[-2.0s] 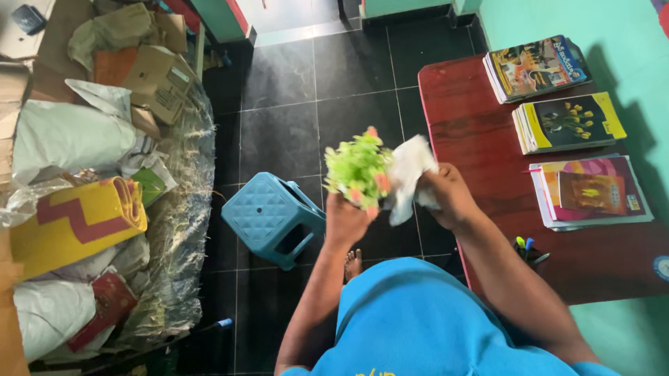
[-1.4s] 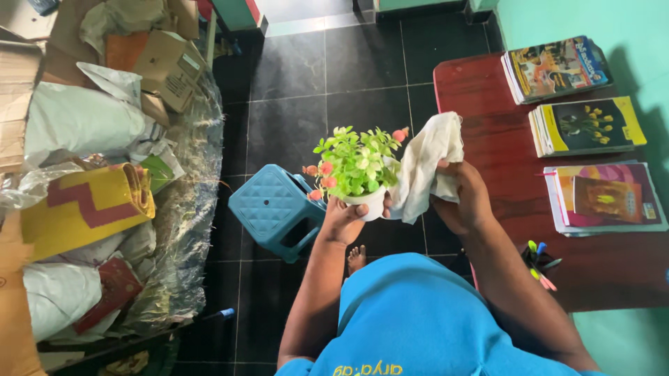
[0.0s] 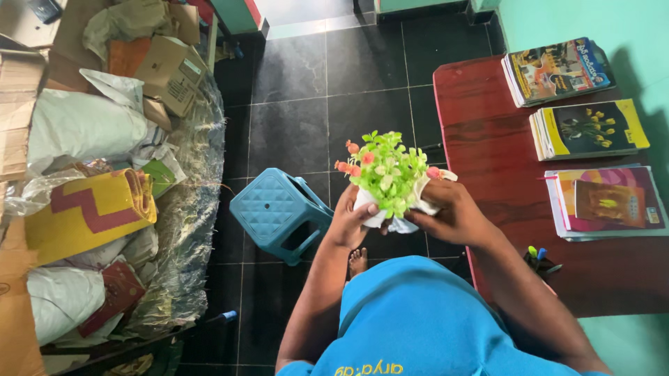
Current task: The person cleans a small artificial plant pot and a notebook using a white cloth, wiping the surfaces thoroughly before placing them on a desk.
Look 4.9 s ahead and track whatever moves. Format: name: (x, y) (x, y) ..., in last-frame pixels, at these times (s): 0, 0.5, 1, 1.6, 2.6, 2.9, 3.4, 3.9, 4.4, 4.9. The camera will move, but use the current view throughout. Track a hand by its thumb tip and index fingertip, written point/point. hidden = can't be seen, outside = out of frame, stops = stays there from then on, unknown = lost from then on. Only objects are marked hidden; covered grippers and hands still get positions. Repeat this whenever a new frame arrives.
small artificial plant in white pot: (387, 178) (394, 186) (393, 184) (378, 176) (384, 191) (396, 193) (387, 190) (395, 205) (362, 174) (346, 199)
white cloth: (420, 198) (436, 197) (427, 211) (424, 220) (435, 203) (432, 212) (436, 206) (417, 240) (423, 220) (422, 204)
left hand: (374, 208)/(379, 176) (387, 220)/(383, 178) (383, 217)/(387, 183) (341, 186)/(379, 183) (344, 194)/(373, 190) (356, 198)/(383, 184) (352, 196)/(378, 191) (355, 210)/(376, 203) (353, 208)/(350, 182) (315, 212)/(335, 171)
right hand: (409, 215)/(408, 202) (422, 224)/(424, 211) (420, 226)/(429, 214) (435, 202)/(422, 183) (410, 241)/(426, 230) (419, 240)/(421, 229) (416, 241)/(412, 228) (417, 253)/(409, 234) (460, 186)/(433, 177) (442, 175)/(420, 172)

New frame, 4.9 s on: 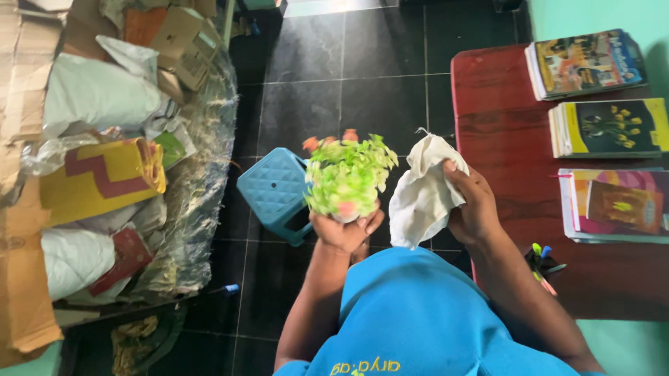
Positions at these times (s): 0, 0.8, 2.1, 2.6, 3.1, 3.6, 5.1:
small artificial plant in white pot: (348, 178) (388, 169) (391, 168) (388, 171) (390, 180) (389, 180) (339, 159)
white cloth: (425, 191) (441, 176) (418, 199) (428, 191) (418, 203) (437, 195) (414, 201)
left hand: (316, 187)/(341, 150) (358, 170)/(390, 178) (346, 168)/(370, 172) (344, 172)/(364, 179) (336, 179)/(363, 179) (339, 181)/(364, 183) (334, 168)/(359, 170)
right hand: (449, 163)/(426, 159) (419, 207)/(414, 193) (407, 218)/(398, 201) (406, 218)/(404, 211) (402, 225)/(392, 213) (413, 230)/(412, 223) (435, 197)/(426, 174)

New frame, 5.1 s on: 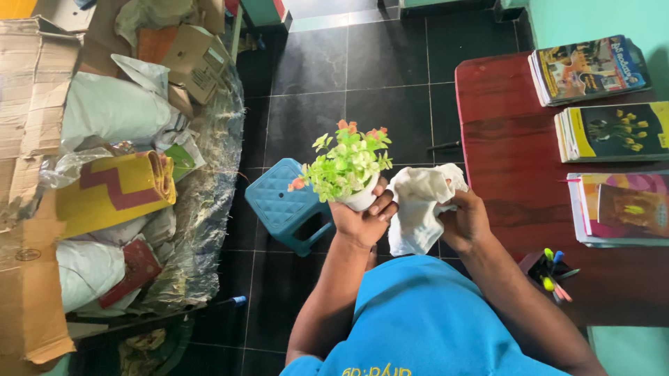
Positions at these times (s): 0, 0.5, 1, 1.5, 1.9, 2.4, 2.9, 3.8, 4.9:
small artificial plant in white pot: (347, 167) (388, 161) (401, 161) (363, 150) (370, 162) (377, 158) (383, 159) (377, 139) (363, 145)
white cloth: (422, 205) (433, 180) (592, 185) (436, 194) (453, 137) (431, 157) (496, 124) (432, 196) (436, 134)
left hand: (342, 176)/(367, 177) (347, 168)/(386, 170) (374, 159)/(395, 170) (336, 155)/(365, 157) (342, 166)/(370, 166) (352, 162)/(385, 160) (357, 162)/(379, 172) (381, 160)/(358, 142) (356, 175)/(342, 153)
right hand: (443, 200)/(431, 178) (445, 162)/(443, 141) (509, 153)/(525, 131) (437, 197)/(444, 179) (460, 167)/(468, 126) (418, 182)/(423, 146) (483, 143)/(491, 122) (453, 205)/(435, 202) (479, 140)/(456, 121)

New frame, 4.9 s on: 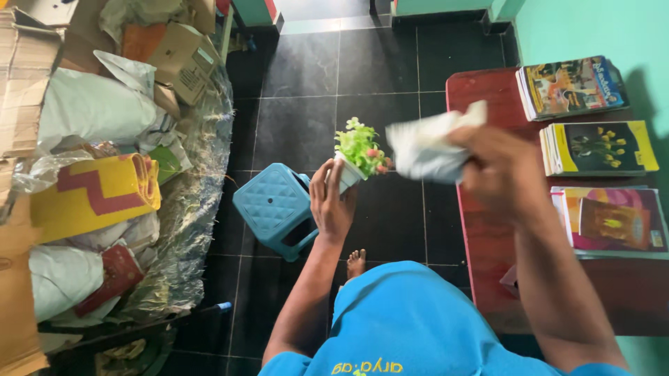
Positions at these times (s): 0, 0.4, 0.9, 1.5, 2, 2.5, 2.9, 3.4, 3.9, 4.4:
small artificial plant in white pot: (358, 153) (369, 156) (355, 160) (348, 158) (354, 163) (347, 162) (349, 163) (346, 155) (346, 158) (362, 154)
white cloth: (433, 146) (408, 168) (569, 77) (415, 175) (391, 190) (544, 92) (377, 225) (585, 137) (402, 205) (386, 197)
left hand: (349, 182)/(337, 159) (351, 191)/(369, 168) (337, 174)/(342, 162) (320, 169)/(348, 173) (326, 171)/(352, 179) (322, 174)/(350, 179) (325, 177)/(352, 175) (327, 175)/(357, 173) (340, 177)/(359, 169) (369, 166)/(394, 158)
right hand: (474, 154)/(453, 135) (430, 198)/(428, 195) (564, 122)/(559, 107) (448, 172)/(438, 164) (403, 216)/(398, 215) (577, 118)/(564, 103) (406, 204)/(392, 200) (576, 136)/(606, 125) (447, 186)/(426, 179) (408, 226)/(391, 222)

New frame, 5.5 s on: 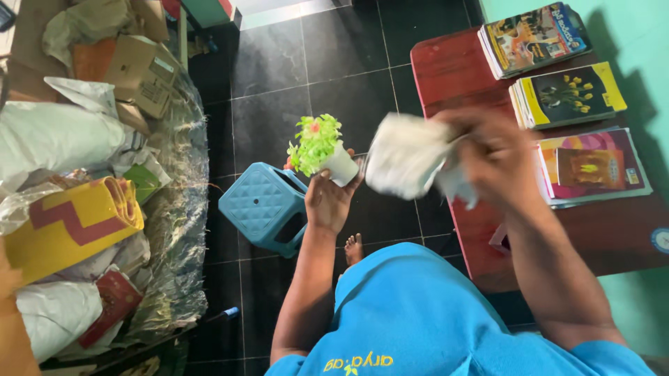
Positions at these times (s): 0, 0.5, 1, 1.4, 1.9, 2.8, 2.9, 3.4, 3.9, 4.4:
small artificial plant in white pot: (321, 149) (329, 139) (332, 146) (333, 136) (341, 148) (356, 158) (354, 160) (330, 159) (359, 135) (430, 205)
white cloth: (410, 157) (375, 181) (578, 122) (382, 204) (625, 178) (508, 157) (528, 178) (338, 261) (330, 248) (445, 261)
left hand: (326, 171)/(337, 149) (327, 161)/(354, 149) (317, 167)/(342, 154) (313, 156)/(346, 142) (319, 164)/(350, 159) (328, 169)/(355, 160) (319, 171)/(351, 157) (313, 174)/(332, 165) (335, 151)/(355, 147) (400, 221)/(433, 179)
right hand: (466, 147)/(444, 126) (393, 207)/(376, 204) (529, 161)/(517, 142) (411, 202)/(391, 203) (506, 158)/(492, 141) (535, 129)/(524, 108) (529, 191)/(483, 156) (362, 237)/(343, 238) (346, 256)/(337, 239) (456, 260)/(461, 248)

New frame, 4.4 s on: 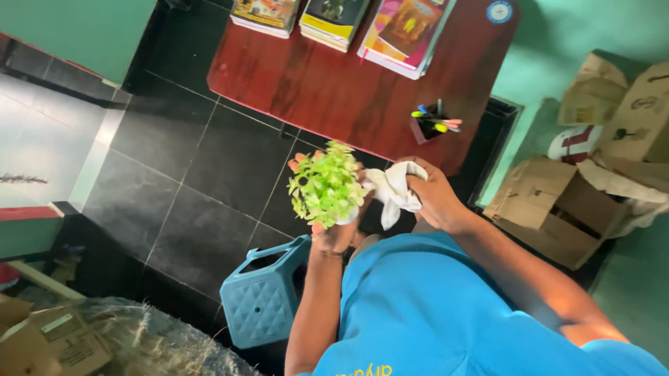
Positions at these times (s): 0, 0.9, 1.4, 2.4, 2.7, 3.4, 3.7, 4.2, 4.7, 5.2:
small artificial plant in white pot: (328, 188) (476, 140) (578, 54) outside outside outside stops
white cloth: (395, 191) (491, 203) (475, 177) (469, 122) (486, 123) (492, 127) (496, 132) (500, 147) (505, 178) (508, 230)
left hand: (321, 228)/(310, 166) (464, 169)/(463, 142) (479, 142)/(472, 143) (451, 95)/(440, 109) (463, 99)/(453, 113) (463, 107)/(455, 121) (468, 107)/(464, 127) (473, 125)/(467, 142) (482, 147)/(471, 160) (478, 210)/(467, 220)
right hand: (400, 182)/(393, 170) (492, 184)/(464, 147) (546, 101)/(552, 40) outside outside outside outside (522, 58)/(515, 64) (507, 73)/(496, 66) (530, 79)/(519, 80)

